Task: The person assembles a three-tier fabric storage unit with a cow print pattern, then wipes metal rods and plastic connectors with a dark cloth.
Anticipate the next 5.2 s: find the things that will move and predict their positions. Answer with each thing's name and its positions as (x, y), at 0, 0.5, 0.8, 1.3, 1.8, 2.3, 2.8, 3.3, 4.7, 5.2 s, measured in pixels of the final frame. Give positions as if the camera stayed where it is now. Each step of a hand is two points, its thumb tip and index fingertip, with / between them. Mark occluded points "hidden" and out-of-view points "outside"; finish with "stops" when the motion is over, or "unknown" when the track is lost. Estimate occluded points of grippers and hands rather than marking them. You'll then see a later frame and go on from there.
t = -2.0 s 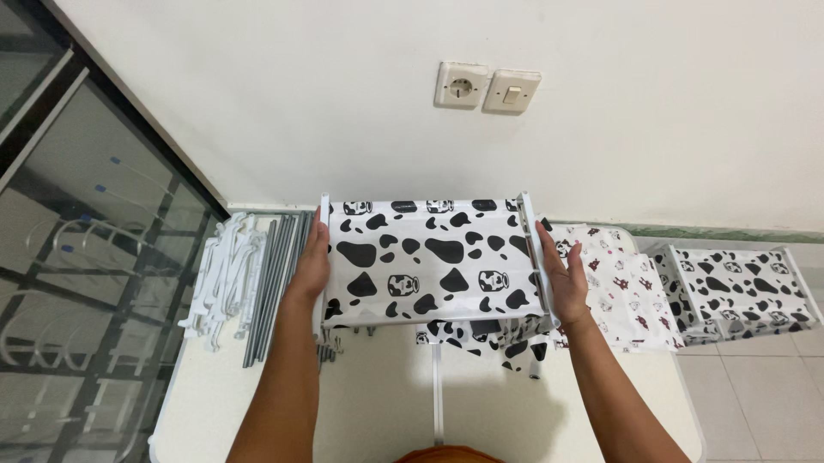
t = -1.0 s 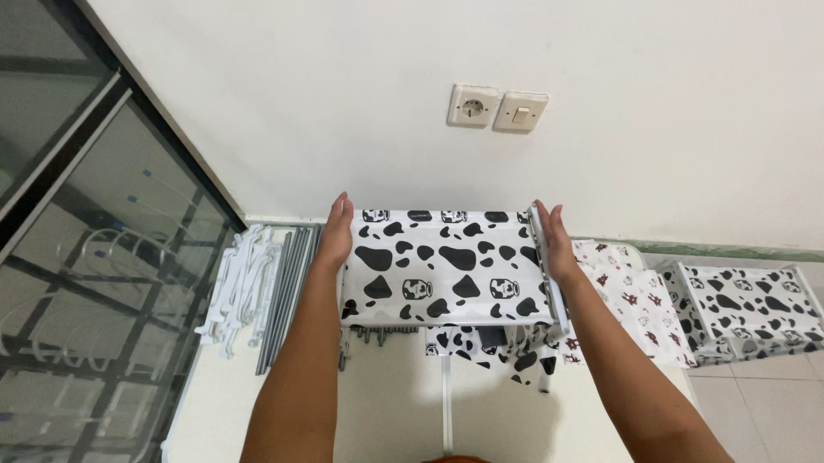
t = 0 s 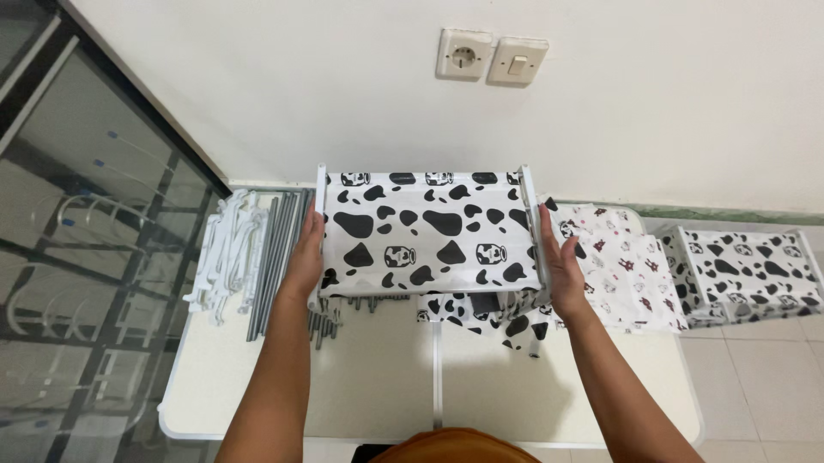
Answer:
cow print fabric top tier with side panels: (427, 235) (401, 233) (410, 235) (426, 219) (425, 240) (430, 229) (433, 220) (546, 202) outside outside
left hand: (315, 217)/(315, 203) (288, 339)/(282, 306) (341, 310)/(327, 312) (323, 299)/(314, 288) (312, 276)/(318, 277) (337, 297)/(306, 268) (341, 304)/(338, 309) (430, 302)/(423, 307) (728, 299)/(709, 291) (734, 304)/(719, 302)
right hand: (577, 235)/(541, 208) (503, 305)/(509, 266) (483, 308)/(489, 304) (536, 302)/(520, 294) (547, 274)/(538, 272) (527, 289)/(538, 273) (514, 299)/(516, 308) (627, 298)/(621, 309) outside outside

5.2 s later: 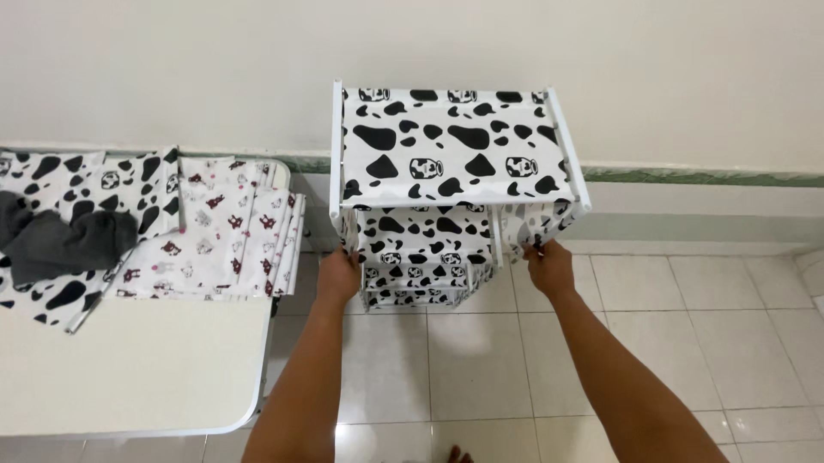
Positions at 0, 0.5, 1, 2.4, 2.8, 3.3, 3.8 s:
right hand: (528, 243)/(530, 244) (523, 242)/(527, 244) (522, 245)/(524, 246) (525, 248)/(526, 248) (526, 249)/(526, 248) (527, 247)/(529, 245) (517, 256)/(525, 259)

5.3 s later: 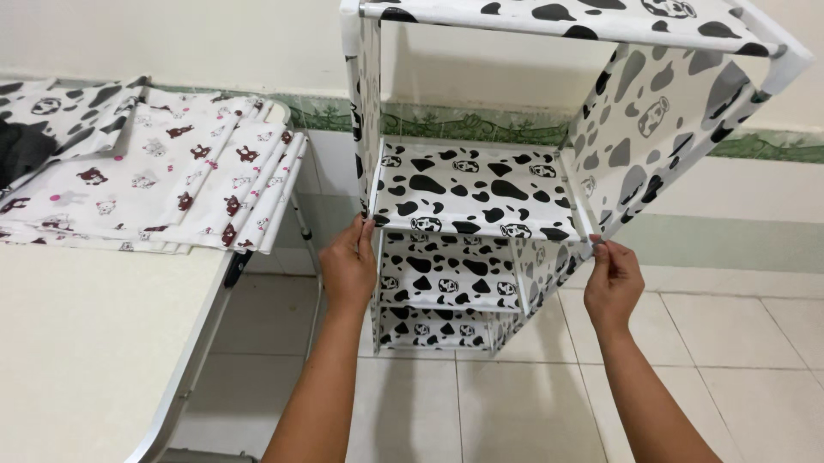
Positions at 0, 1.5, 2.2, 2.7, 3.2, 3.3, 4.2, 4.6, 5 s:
cow print fabric top tier with side panels: (547, 39) (561, 23) outside (550, 18) outside outside (560, 9) (552, 15) (543, 26)
left hand: (369, 224)/(364, 217) (370, 219)/(373, 220) (347, 200)/(354, 196) (377, 119)/(378, 112) (378, 116)/(381, 111) (380, 112)/(383, 108) (389, 104)/(391, 104) (388, 106)/(391, 107) (347, 105)/(354, 108)
right hand: (600, 246)/(596, 241) (605, 238)/(597, 232) (635, 228)/(627, 207) (588, 147)/(579, 149) (586, 141)/(575, 146) (586, 141)/(575, 146) (583, 140)/(571, 147) (589, 136)/(575, 145) (610, 134)/(591, 146)

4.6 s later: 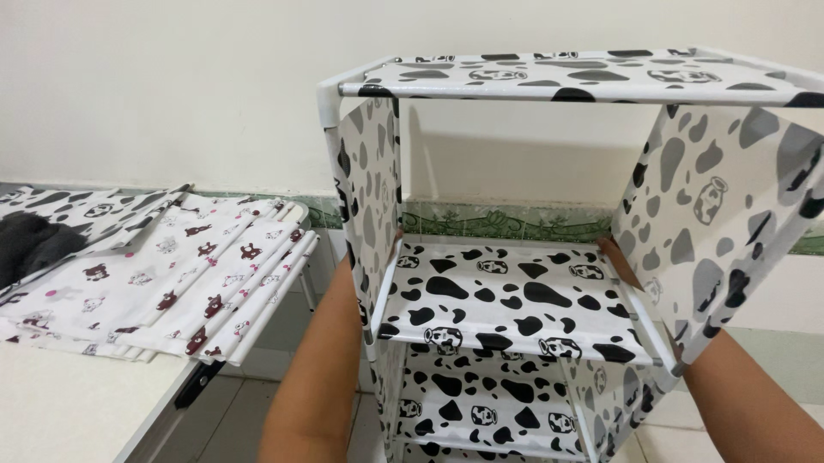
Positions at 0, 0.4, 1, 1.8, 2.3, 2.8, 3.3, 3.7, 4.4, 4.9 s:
cow print fabric top tier with side panels: (573, 103) (562, 113) (589, 87) (640, 124) (655, 115) (643, 121) (647, 137) (653, 135) (635, 157) (637, 143)
left hand: (402, 202)/(408, 202) (358, 203)/(368, 206) outside (474, 79)/(418, 76) (482, 86)/(436, 75) (470, 86)/(430, 76) (484, 95)/(438, 86) (485, 88)/(439, 75) (484, 94)/(432, 95) (500, 82)/(436, 72)
right hand: (640, 225)/(625, 235) (667, 223)/(645, 237) outside outside outside (803, 100)/outside (806, 109)/outside (799, 110)/outside (748, 91)/(808, 92) (727, 89)/(769, 76)

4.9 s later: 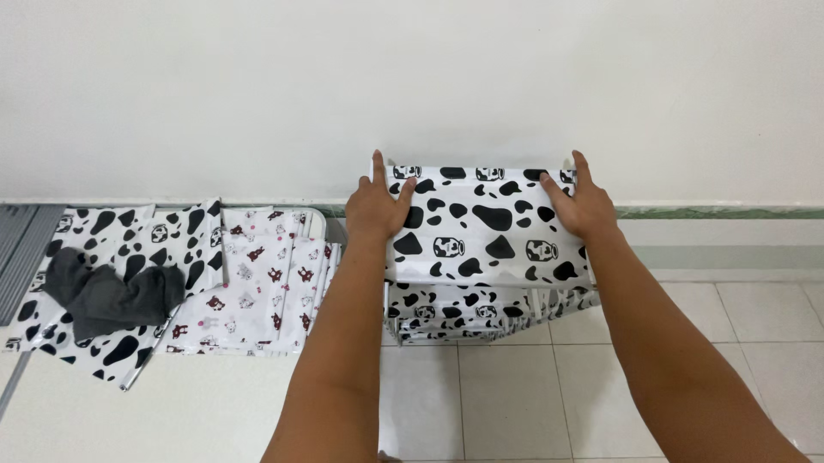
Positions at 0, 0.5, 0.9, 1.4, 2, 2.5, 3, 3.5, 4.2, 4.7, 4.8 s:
cow print fabric top tier with side panels: (485, 228) (486, 229) (483, 228) (477, 227) (484, 227) (479, 226) (474, 226) (474, 227) (494, 211) (564, 212) (579, 222)
cow print fabric shelf unit base: (463, 314) (463, 314) (463, 314) (463, 314) (463, 314) (463, 314) (463, 314) (463, 314) (470, 316) (524, 327) (536, 334)
left hand: (414, 183)/(373, 153) (413, 185)/(372, 156) (415, 185)/(373, 156) (395, 201)/(348, 168) (396, 237)/(365, 224) (397, 239)/(367, 229) (397, 239)/(363, 228) (377, 238)/(362, 233) (392, 268)/(386, 262) (466, 278)/(462, 269) (484, 285)/(480, 278)
right hand: (544, 183)/(581, 156) (533, 187)/(577, 154) (534, 188)/(579, 155) (537, 190)/(582, 160) (566, 231)/(596, 211) (556, 233)/(596, 213) (549, 233)/(594, 211) (581, 243)/(602, 224) (611, 275)/(600, 277) (715, 279)/(695, 281) (734, 283)/(712, 286)

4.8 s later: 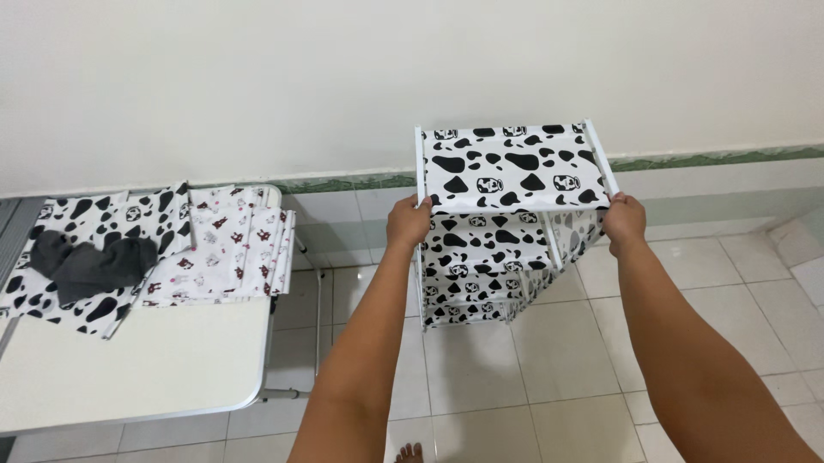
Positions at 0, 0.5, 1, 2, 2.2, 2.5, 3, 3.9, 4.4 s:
cow print fabric top tier with side panels: (512, 170) (578, 165) (624, 174) (651, 163) (658, 160) (653, 151) (653, 151) hidden hidden
cow print fabric shelf unit base: (487, 269) (549, 265) (613, 269) (630, 265) (571, 255) stops
left hand: (427, 197)/(426, 198) (531, 191)/(524, 195) (591, 200)/(580, 199) (624, 192)/(589, 200) (614, 214)/(579, 212) (557, 229)/(536, 232) (370, 281)/(359, 280) (122, 324)/(120, 327) (18, 266)/(22, 269)
right hand: (620, 190)/(608, 198) (719, 192)/(701, 204) (780, 184)/(759, 194) (814, 192)/outside (795, 198)/(814, 189) (676, 220)/(678, 208) (430, 254)/(435, 245) (193, 284)/(193, 269) (73, 255)/(86, 238)

